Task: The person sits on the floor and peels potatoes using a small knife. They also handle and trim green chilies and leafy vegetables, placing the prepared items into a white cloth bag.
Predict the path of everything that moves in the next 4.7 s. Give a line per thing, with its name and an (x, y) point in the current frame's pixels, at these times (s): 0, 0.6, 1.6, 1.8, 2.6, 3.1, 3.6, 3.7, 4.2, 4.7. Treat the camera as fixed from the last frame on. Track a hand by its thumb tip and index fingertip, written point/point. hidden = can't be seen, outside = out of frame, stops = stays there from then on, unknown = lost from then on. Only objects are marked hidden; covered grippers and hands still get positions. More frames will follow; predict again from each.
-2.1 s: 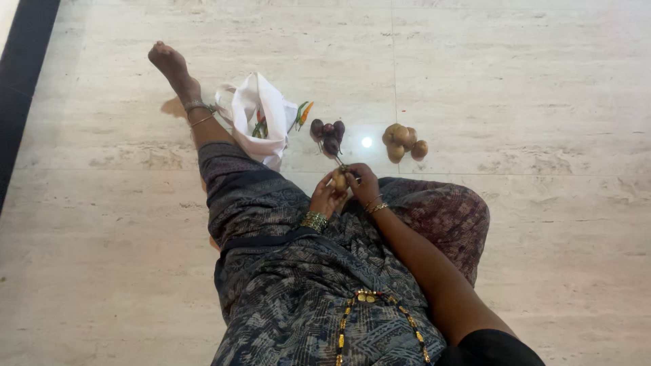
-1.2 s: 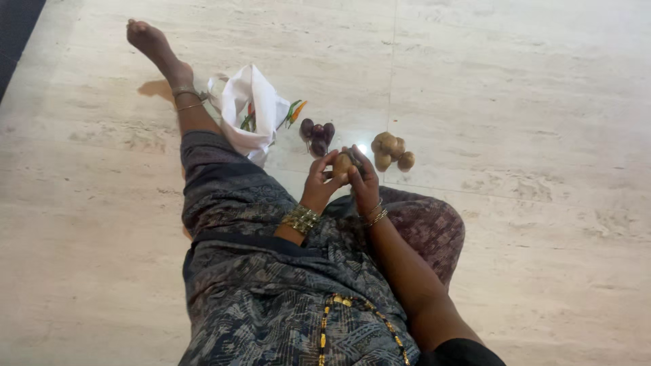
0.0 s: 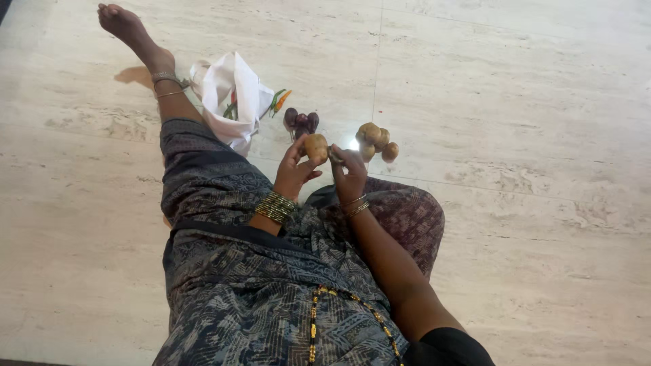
light brown potato: (316, 147) (329, 156) (323, 151) (314, 147) (309, 145) (321, 150) (315, 146) (320, 148) (312, 142) (318, 144)
left hand: (317, 159)/(305, 135) (331, 173)/(320, 141) (329, 167)/(317, 134) (322, 163)/(309, 131) (319, 160)/(303, 132) (327, 169)/(306, 132) (324, 164)/(306, 127) (328, 164)/(313, 130) (325, 156)/(289, 123) (328, 161)/(310, 128)

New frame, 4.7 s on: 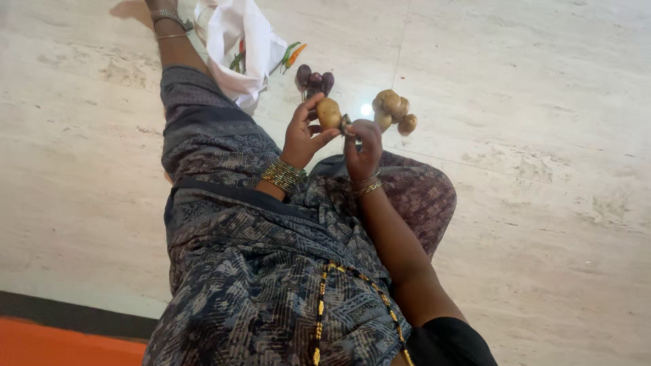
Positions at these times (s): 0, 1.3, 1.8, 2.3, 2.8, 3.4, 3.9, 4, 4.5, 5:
light brown potato: (329, 114) (331, 121) (319, 128) (333, 132) (324, 124) (318, 131) (319, 138) (313, 135) (321, 135) (314, 132)
small dark green wiping cloth: (346, 125) (348, 123) (329, 135) (346, 133) (341, 131) (336, 140) (336, 142) (332, 141) (336, 138) (326, 141)
left hand: (338, 133)/(321, 95) (345, 139)/(324, 106) (306, 115)/(313, 111) (335, 143)/(322, 114) (323, 129)/(323, 116) (322, 137)/(311, 121) (320, 141)/(311, 119) (316, 133)/(309, 120) (317, 133)/(316, 118) (302, 130)/(310, 117)
right hand: (347, 130)/(351, 128) (351, 126)/(352, 122) (331, 139)/(332, 134) (344, 133)/(345, 126) (345, 134)/(346, 130) (337, 141)/(340, 137) (336, 141)/(337, 134) (332, 143)/(335, 136) (338, 140)/(339, 136) (329, 147)/(333, 141)

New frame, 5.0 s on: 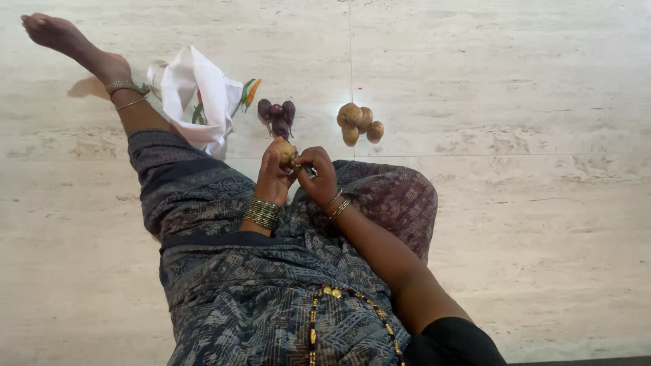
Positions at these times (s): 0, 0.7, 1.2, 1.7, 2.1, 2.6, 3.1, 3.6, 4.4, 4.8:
light brown potato: (284, 154) (285, 151) (289, 157) (288, 159) (284, 156) (289, 171) (292, 168) (292, 170) (294, 166) (292, 162)
small dark green wiping cloth: (294, 161) (300, 160) (304, 159) (308, 159) (303, 164) (301, 167) (299, 169) (300, 168) (301, 167) (304, 160)
left hand: (271, 154)/(279, 140) (288, 155)/(284, 140) (291, 156)/(278, 147) (291, 160)/(285, 149) (286, 156)/(275, 149) (286, 164)/(287, 158) (290, 159)/(297, 161) (291, 159)/(296, 160) stops

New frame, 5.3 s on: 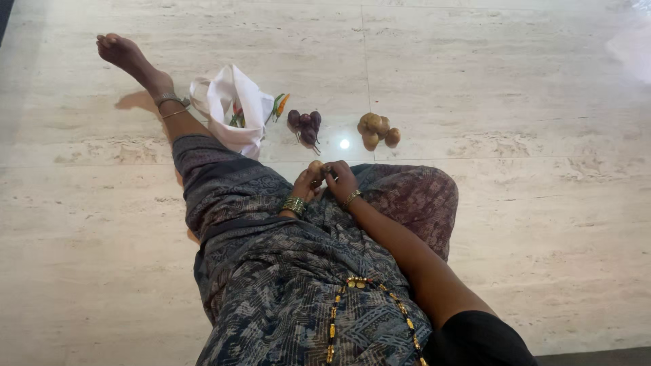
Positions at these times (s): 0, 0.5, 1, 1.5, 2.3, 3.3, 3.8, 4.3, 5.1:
small dark green wiping cloth: (325, 169) (330, 169) (330, 170) (330, 169) (327, 168) hidden hidden hidden (311, 175)
left hand: (317, 169)/(316, 163) (318, 170)/(316, 162) (319, 171)/(315, 161) (326, 171)/(323, 162) (312, 160)/(317, 162) (319, 163)/(329, 172) (315, 163)/(327, 173) (313, 162)/(316, 163) (318, 166)/(317, 163)
right hand: (328, 174)/(327, 167) (332, 171)/(331, 162) (330, 171)/(326, 164) (331, 174)/(327, 163) (331, 175)/(325, 164) (332, 173)/(329, 167) (330, 176)/(323, 165) (327, 179)/(317, 167) (316, 187)/(307, 176)

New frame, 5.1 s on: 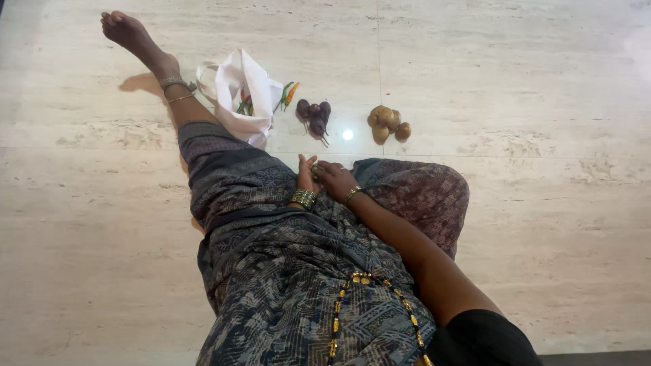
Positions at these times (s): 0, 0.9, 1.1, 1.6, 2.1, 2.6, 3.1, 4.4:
light brown potato: (314, 171) (316, 157) (317, 161) (317, 148) (330, 163) (316, 152) (329, 163) (401, 134)
small dark green wiping cloth: (317, 169) (319, 164) (318, 158) (325, 154) (333, 152) (325, 149) (336, 152) (410, 121)
left hand: (324, 159)/(323, 157) (313, 151)/(318, 148) (315, 157)/(322, 154) (314, 156)/(312, 145) (334, 167)/(332, 153) (320, 156)/(315, 148) (339, 171)/(330, 152) (322, 167)/(316, 155)
right hand: (321, 181)/(313, 170) (331, 174)/(322, 160) (325, 174)/(320, 155) (324, 172)/(328, 149) (344, 164)/(337, 147) (324, 178)/(326, 148) (340, 159)/(339, 155) (386, 139)/(400, 125)

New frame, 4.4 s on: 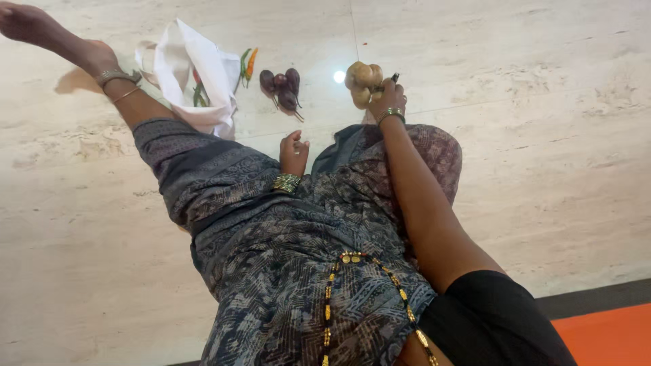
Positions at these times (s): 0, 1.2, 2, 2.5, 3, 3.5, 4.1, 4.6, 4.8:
light brown potato: (377, 98) hidden (353, 110) stops
small dark green wiping cloth: (393, 80) (352, 107) (333, 95) (329, 92) (318, 99) (317, 100) (302, 104) (300, 119) (300, 116)
green chili: hidden hidden hidden hidden (215, 79) (302, 98) (303, 97) (297, 119) (292, 116)
white cloth bag: (193, 79) (193, 79) (169, 65) (175, 71) (176, 87) stops
left hand: (307, 143)/(299, 131) (246, 100)/(237, 88) (191, 70)/(177, 76) (172, 76)/(168, 71) (216, 99)/(220, 97) (303, 117)/(305, 111) (307, 118)/(300, 115) (294, 110)/(295, 127) (286, 113)/(287, 128)
right hand: (370, 104)/(384, 86) (354, 104)/(352, 103) (336, 95)/(334, 95) (332, 92)/(330, 90) (323, 98)/(328, 90) (325, 96)/(322, 88) (307, 110)/(306, 95) (300, 117)/(295, 109) (302, 115)/(297, 108)

